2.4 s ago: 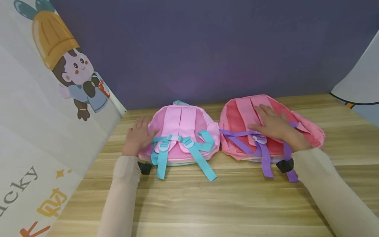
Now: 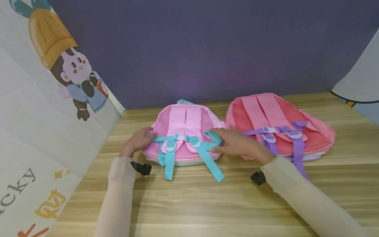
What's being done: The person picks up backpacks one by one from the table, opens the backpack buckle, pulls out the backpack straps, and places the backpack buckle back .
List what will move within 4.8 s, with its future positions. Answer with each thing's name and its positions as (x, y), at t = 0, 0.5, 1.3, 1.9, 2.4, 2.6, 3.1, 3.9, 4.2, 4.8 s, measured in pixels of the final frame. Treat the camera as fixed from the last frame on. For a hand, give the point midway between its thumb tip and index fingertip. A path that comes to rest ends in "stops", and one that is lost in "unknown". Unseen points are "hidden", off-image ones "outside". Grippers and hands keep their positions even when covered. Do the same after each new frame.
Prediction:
light pink backpack with teal straps: (185, 134) (183, 134) (181, 134) (187, 133) (195, 130) (197, 130) (202, 126) stops
coral backpack with purple straps: (275, 127) (273, 127) (270, 127) (277, 127) (284, 121) (284, 121) (285, 116) stops
left hand: (156, 132) (154, 133) (154, 134) (159, 134) (166, 132) (168, 131) (173, 130) (173, 127) (174, 125) (179, 122)
right hand: (213, 142) (213, 140) (212, 140) (218, 140) (226, 134) (227, 134) (233, 130) (230, 126) (225, 121) (211, 115)

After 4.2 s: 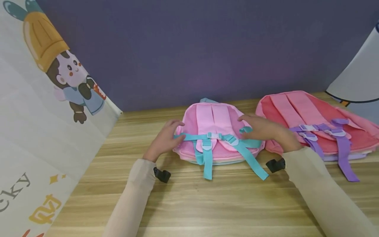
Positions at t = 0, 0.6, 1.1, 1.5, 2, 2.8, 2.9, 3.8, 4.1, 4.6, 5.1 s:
left hand: (186, 131) (192, 128) (202, 128) (209, 132) (212, 135) (213, 137) stops
right hand: (241, 128) (226, 121) (219, 130) (218, 136) stops

